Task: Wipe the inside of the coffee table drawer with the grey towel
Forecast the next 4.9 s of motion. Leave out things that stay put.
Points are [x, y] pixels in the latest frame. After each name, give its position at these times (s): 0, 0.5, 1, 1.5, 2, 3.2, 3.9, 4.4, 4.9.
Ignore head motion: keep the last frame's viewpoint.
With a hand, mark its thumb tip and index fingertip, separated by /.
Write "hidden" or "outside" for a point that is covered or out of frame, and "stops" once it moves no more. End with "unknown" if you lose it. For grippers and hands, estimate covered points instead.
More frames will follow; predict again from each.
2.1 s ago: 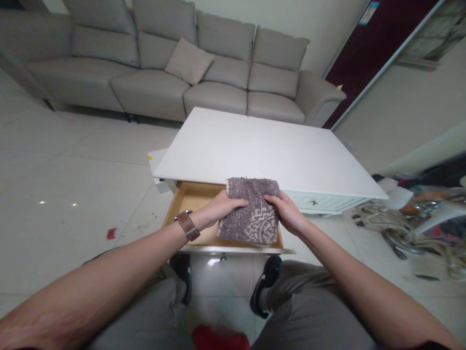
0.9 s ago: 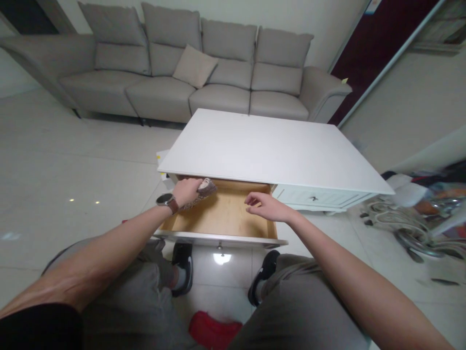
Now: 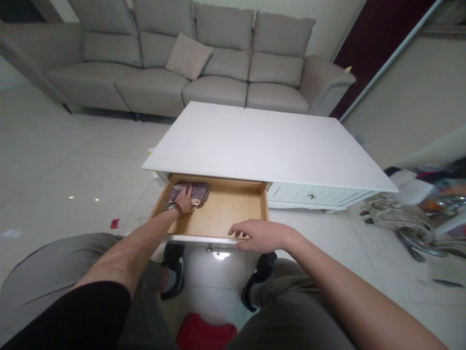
grey patterned folded towel: [189, 194] [198, 198] [247, 201] [214, 197] [191, 199] [209, 199] [246, 203] [242, 217] [190, 211]
left hand: [198, 207]/[193, 187] [211, 207]/[203, 189] [258, 212]/[253, 193] [224, 205]/[219, 188] [201, 208]/[191, 190] [218, 216]/[214, 191] [255, 211]/[253, 202] [243, 232]/[245, 217] [186, 227]/[195, 203]
right hand: [236, 248]/[229, 236] [250, 241]/[244, 230] [253, 234]/[247, 225] [251, 234]/[246, 224] [250, 236]/[246, 226] [252, 259]/[252, 253] [250, 257]/[253, 254] [250, 253]/[256, 253] [250, 253]/[257, 250]

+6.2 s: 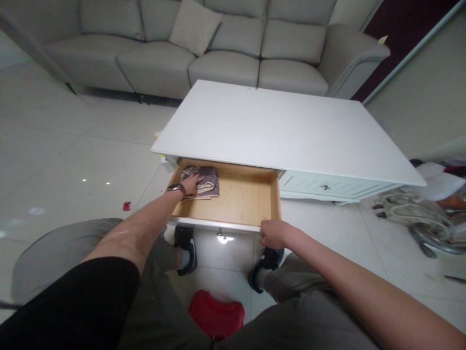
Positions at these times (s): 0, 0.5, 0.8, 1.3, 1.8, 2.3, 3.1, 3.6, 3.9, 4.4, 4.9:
grey patterned folded towel: [201, 182] [201, 181] [201, 181] [210, 182] [239, 189] [252, 192] [185, 174] [199, 172] [222, 174] [270, 177] [220, 173]
left hand: [196, 196]/[203, 176] [196, 196]/[204, 177] [197, 196]/[205, 176] [208, 195]/[216, 178] [237, 203]/[246, 183] [255, 205]/[258, 188] [193, 176]/[186, 171] [203, 166]/[199, 166] [230, 167]/[225, 167] [274, 180]/[274, 174] [222, 173]/[221, 168]
right hand: [262, 241]/[266, 239] [262, 241]/[266, 238] [261, 241]/[265, 237] [261, 241]/[266, 239] [260, 243]/[263, 234] [259, 242]/[262, 232] [261, 241]/[264, 235] [258, 241]/[260, 235] [258, 240]/[258, 234] [257, 238]/[258, 232] [257, 235]/[257, 229]

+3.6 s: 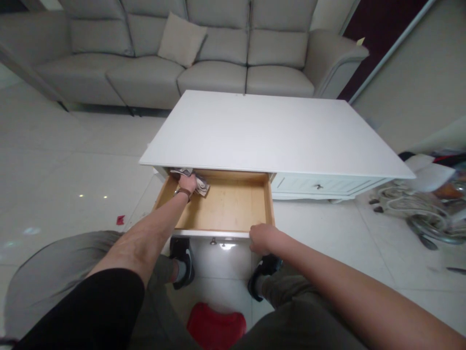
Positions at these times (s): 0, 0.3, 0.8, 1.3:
grey patterned folded towel: [191, 181] [214, 181] [262, 180] [212, 180]
left hand: [193, 174]/[191, 174] [221, 173]/[217, 174] [266, 183]/[265, 177] [214, 179]/[213, 174]

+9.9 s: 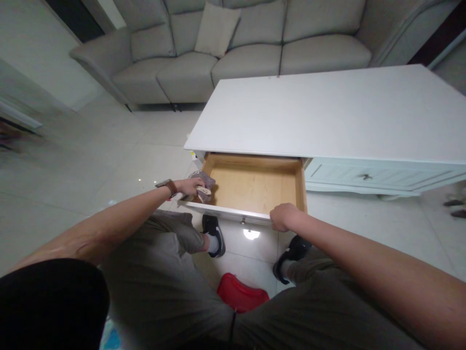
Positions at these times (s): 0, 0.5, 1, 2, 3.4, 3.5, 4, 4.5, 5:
grey patterned folded towel: hidden [190, 195] [195, 198] [291, 213] [299, 217] [295, 213] [221, 186] [239, 187] [227, 184]
right hand: [278, 227]/[277, 222] [277, 227]/[278, 221] [275, 227]/[277, 221] [298, 193]/[305, 190] [295, 196]/[295, 189] [295, 197]/[295, 189] [298, 200]/[297, 192] [291, 201]/[290, 193] [256, 205]/[246, 194]

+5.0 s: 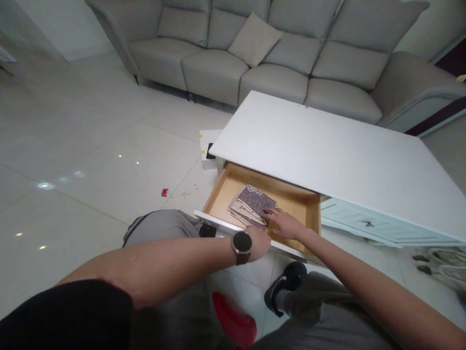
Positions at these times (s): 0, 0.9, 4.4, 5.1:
grey patterned folded towel: [253, 206] [284, 201] [284, 207] [283, 213]
left hand: [263, 243]/[264, 240] [262, 243]/[265, 242] [277, 244]/[276, 239] [263, 243]/[267, 236]
right hand: [271, 232]/[261, 216] [286, 210]/[280, 202] [291, 223]/[285, 201] [289, 241]/[280, 207]

